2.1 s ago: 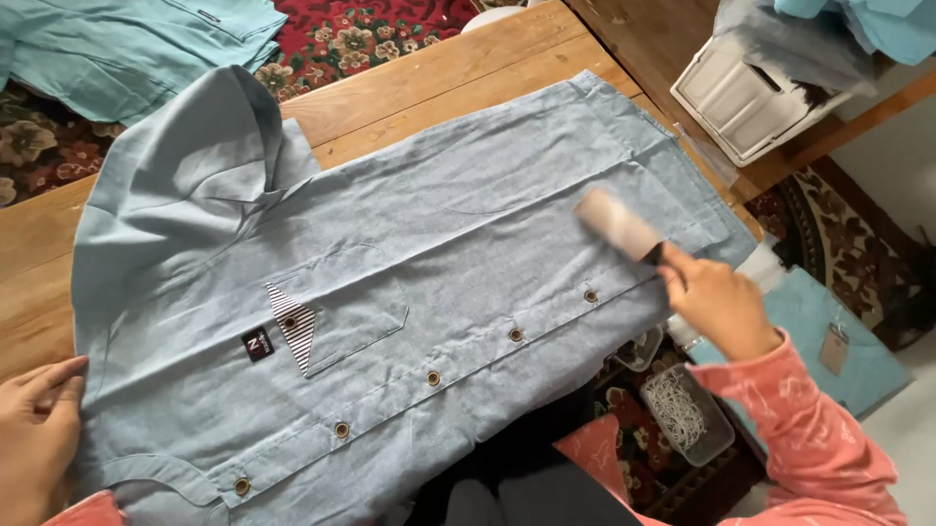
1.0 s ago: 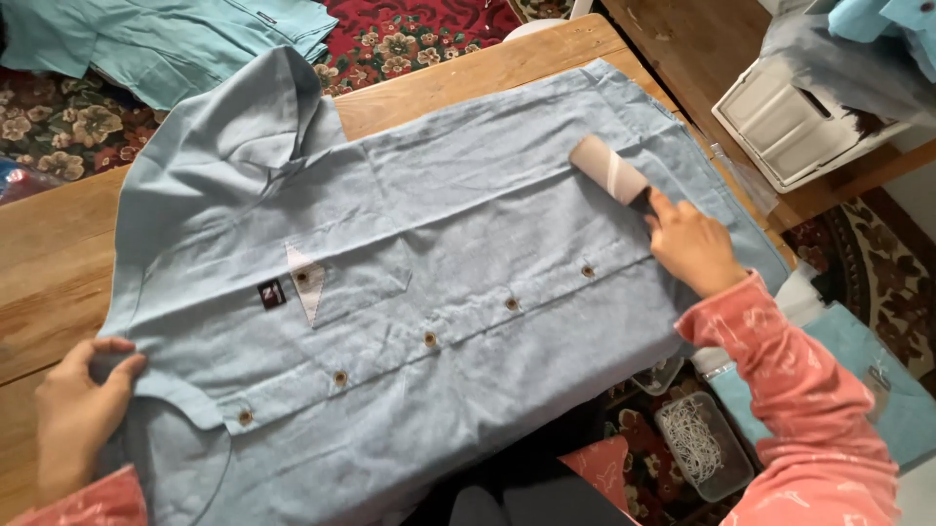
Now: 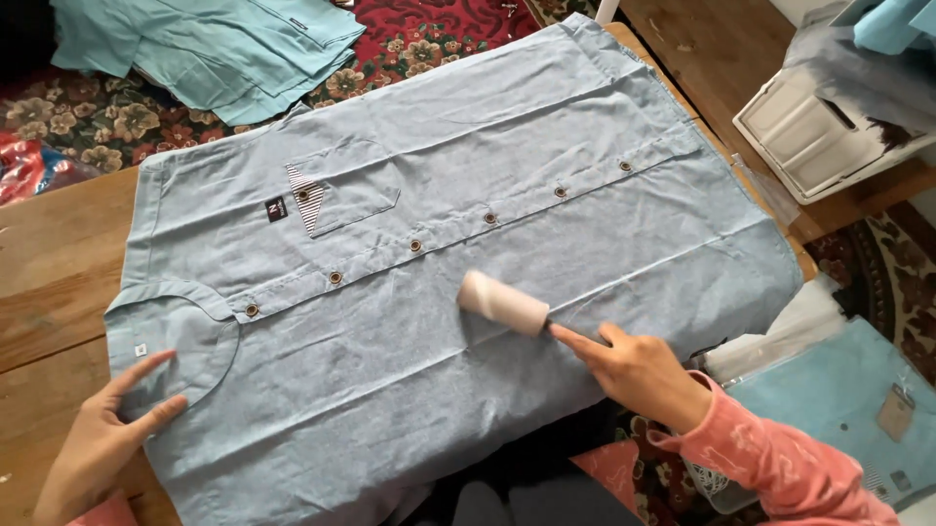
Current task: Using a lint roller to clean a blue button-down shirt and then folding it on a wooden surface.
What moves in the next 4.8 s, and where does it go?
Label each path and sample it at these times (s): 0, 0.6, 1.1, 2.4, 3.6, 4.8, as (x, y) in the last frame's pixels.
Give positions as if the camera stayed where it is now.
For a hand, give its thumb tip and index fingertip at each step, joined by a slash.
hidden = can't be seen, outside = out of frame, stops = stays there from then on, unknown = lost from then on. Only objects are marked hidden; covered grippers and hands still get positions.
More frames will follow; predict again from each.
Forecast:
light blue button-down shirt: (431, 270) (431, 270) (431, 270) (431, 270) (410, 254) (406, 254)
lint roller: (513, 307) (541, 183) (601, 149) (550, 183) (530, 150) (641, 158)
left hand: (183, 401)/(175, 354) (180, 397)/(172, 355) (181, 400)/(173, 361) (180, 402)/(174, 365) (174, 377)/(155, 348) (212, 431)/(210, 388)
right hand: (590, 354)/(556, 329) (584, 246)/(570, 210) (624, 206)/(619, 174) (588, 246)/(576, 210) (601, 148)/(581, 132) (678, 218)/(675, 193)

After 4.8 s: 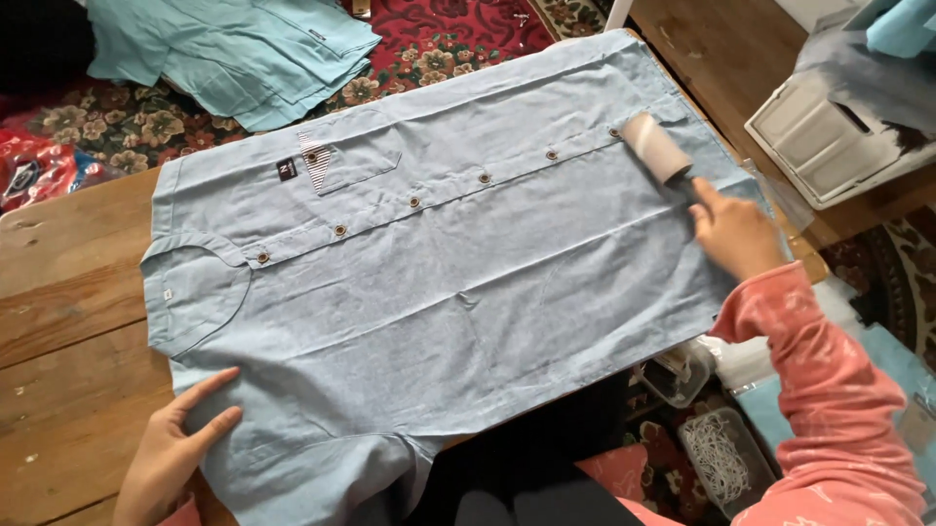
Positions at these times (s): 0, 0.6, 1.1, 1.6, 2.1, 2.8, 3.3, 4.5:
lint roller: (660, 153) (735, 154) (726, 138) (645, 191) (547, 290) (613, 204) (675, 154) (556, 327)
right hand: (697, 212)/(693, 188) (758, 208)/(763, 189) (750, 191)/(746, 167) (688, 250)/(683, 219) (607, 349)/(592, 316) (664, 262)/(653, 230) (709, 219)/(711, 194) (624, 289)/(589, 292)

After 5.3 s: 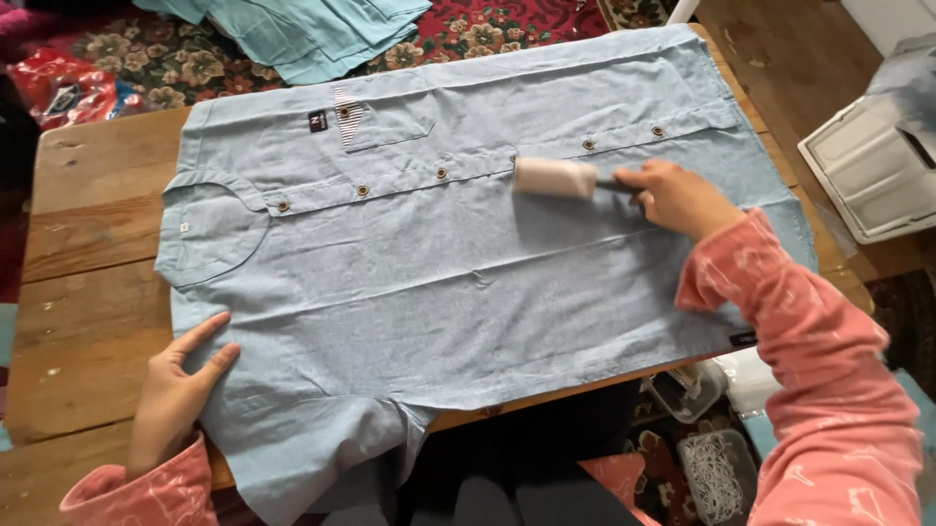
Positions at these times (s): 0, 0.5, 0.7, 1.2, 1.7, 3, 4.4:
lint roller: (565, 178) (569, 311) (546, 174) (483, 256) (509, 336) (357, 323) (701, 268)
left hand: (237, 348)/(228, 316) (229, 344)/(216, 318) (234, 342)/(223, 318) (217, 351)/(212, 318) (232, 347)/(218, 310) (225, 348)/(210, 312) (222, 356)/(206, 320)
right hand: (646, 199)/(616, 182) (672, 298)/(622, 288) (630, 197)/(600, 174) (581, 232)/(534, 229) (585, 295)/(551, 292) (436, 271)/(400, 270) (777, 318)/(740, 280)

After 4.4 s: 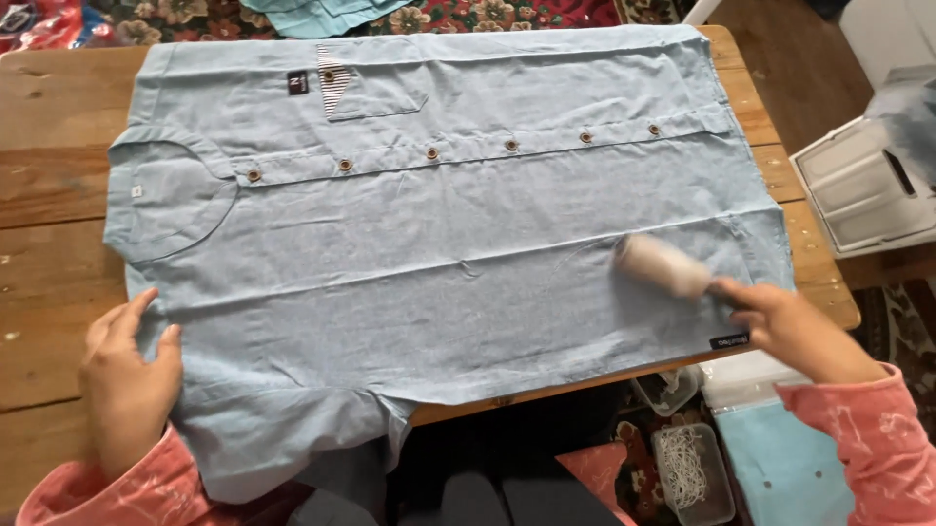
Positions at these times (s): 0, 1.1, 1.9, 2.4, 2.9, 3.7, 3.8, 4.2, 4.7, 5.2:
light blue button-down shirt: (443, 212) (443, 212) (437, 228) (444, 324) (449, 390) (494, 459) (505, 449) (506, 505) outside (448, 326)
lint roller: (673, 270) (768, 245) (790, 224) hidden hidden hidden hidden hidden hidden (697, 16)
left hand: (170, 332)/(152, 292) (136, 323)/(125, 302) (174, 399)/(169, 362) unknown
right hand: (739, 324)/(708, 285) (771, 309)/(773, 328) (751, 299)/(765, 308) unknown

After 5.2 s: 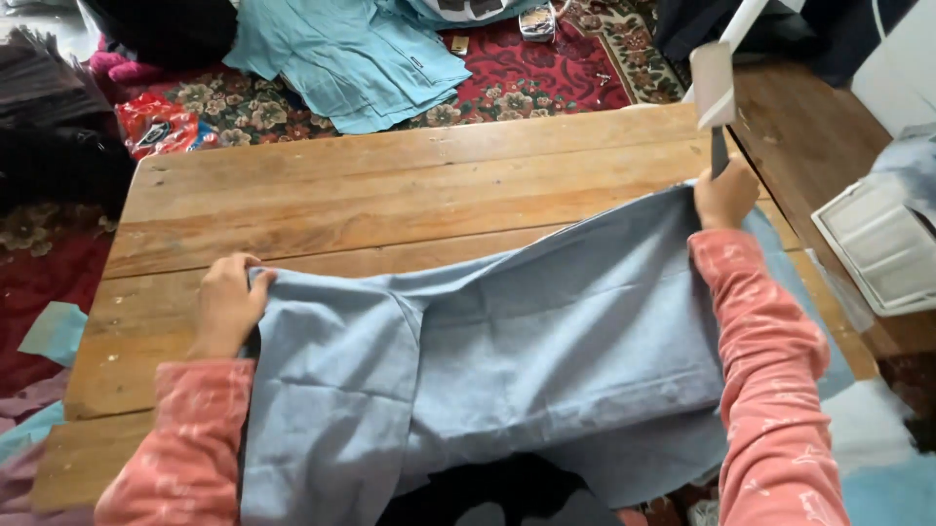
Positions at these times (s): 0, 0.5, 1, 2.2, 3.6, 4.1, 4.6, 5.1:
light blue button-down shirt: (497, 365) (502, 367) (480, 334) (494, 328) (483, 307) stops
lint roller: (715, 95) (694, 106) (685, 104) (647, 124) (644, 114) (497, 261) (470, 210) (436, 214)
left hand: (267, 277)/(253, 263) (307, 411)/(325, 407) (211, 158)/(190, 134) (302, 277)/(250, 226) (196, 203)/(187, 195) (290, 256)/(250, 231) (272, 263)/(262, 246) (252, 268)/(247, 237)
right hand: (714, 167)/(722, 167) (703, 178)/(704, 182) (697, 175)/(700, 179) (668, 172)/(688, 171) (664, 158)/(689, 157) (554, 261)/(542, 250) (523, 232)/(506, 218) (490, 231)/(470, 215)

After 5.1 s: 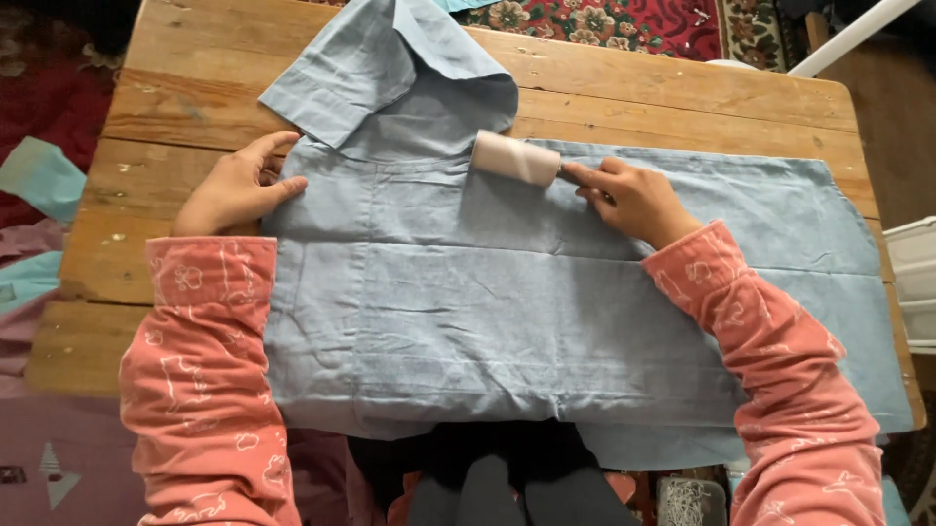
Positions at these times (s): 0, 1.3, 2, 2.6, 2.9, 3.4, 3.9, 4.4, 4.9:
lint roller: (525, 161) (376, 173) (582, 232) (608, 360) (637, 176) (665, 374) (707, 166) (758, 340) (763, 237)
left hand: (299, 178)/(295, 137) (284, 180)/(285, 142) (277, 183)/(284, 146) (279, 185)/(285, 149) (282, 185)/(287, 151) (278, 185)/(285, 151) stops
right hand: (583, 197)/(566, 173) (446, 200)/(422, 181) (659, 252)/(623, 229) (699, 344)/(646, 330) (707, 205)/(677, 180) (753, 367)/(703, 346) (772, 206)/(746, 177) (836, 359)/(794, 333) (826, 275)/(800, 248)

